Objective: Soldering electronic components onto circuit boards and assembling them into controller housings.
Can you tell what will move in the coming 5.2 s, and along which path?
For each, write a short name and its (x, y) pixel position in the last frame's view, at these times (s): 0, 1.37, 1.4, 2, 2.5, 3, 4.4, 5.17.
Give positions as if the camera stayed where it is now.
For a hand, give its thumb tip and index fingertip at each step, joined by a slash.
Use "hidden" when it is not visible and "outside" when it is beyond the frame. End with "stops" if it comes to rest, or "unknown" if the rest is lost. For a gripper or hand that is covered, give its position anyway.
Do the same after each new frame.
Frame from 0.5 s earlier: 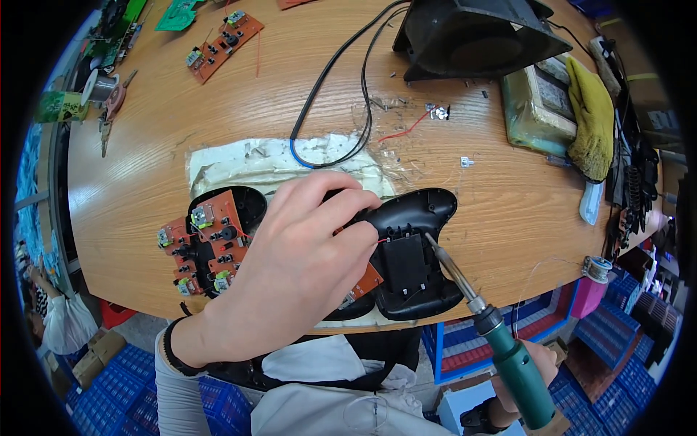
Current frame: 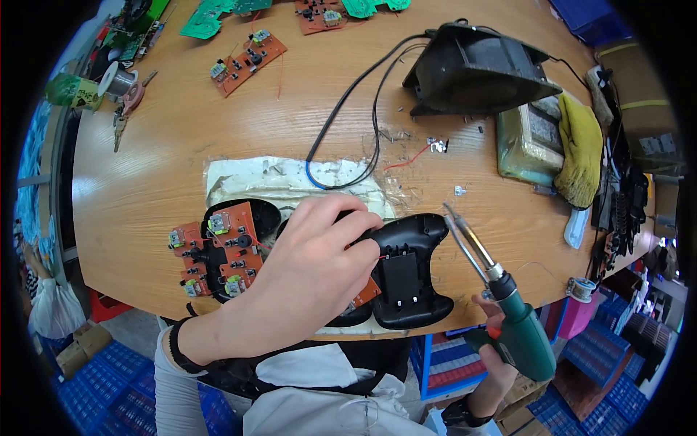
green soldering gun: (518, 327) (204, 354) (211, 356) (540, 333) (504, 219) (510, 232) stops
green circuit board: (205, 20) (205, 20) (205, 20) (205, 20) (205, 20) (205, 20) (205, 20) (187, 2)
left hand: (366, 268)/(365, 259) (191, 391)/(181, 387) (192, 391)/(183, 387) (278, 345)/(278, 336) (259, 321)/(263, 308) (276, 304)/(273, 292) (259, 293)/(260, 279) (245, 60)/(223, 29)
right hand: (480, 345)/(485, 323) (226, 383)/(215, 338) (233, 383)/(226, 341) (500, 334)/(552, 310) (500, 250)/(534, 205) (457, 333)/(498, 315) (416, 347)/(418, 343) (521, 345)/(518, 340)

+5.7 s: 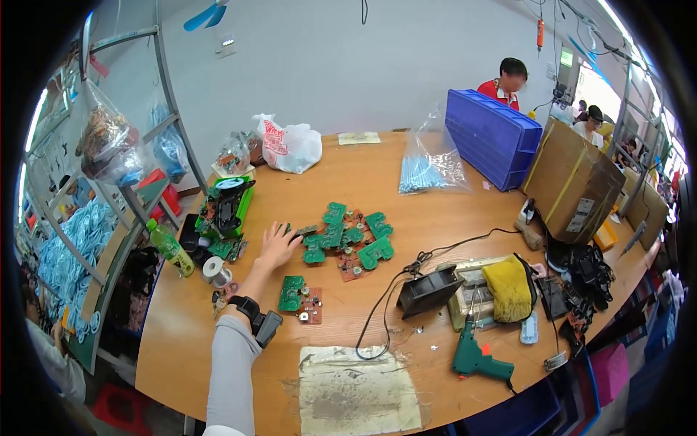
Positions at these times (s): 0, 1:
dark green circuit board: (283, 232) (275, 267)
left hand: (315, 244)/(310, 231) (306, 264)/(314, 246)

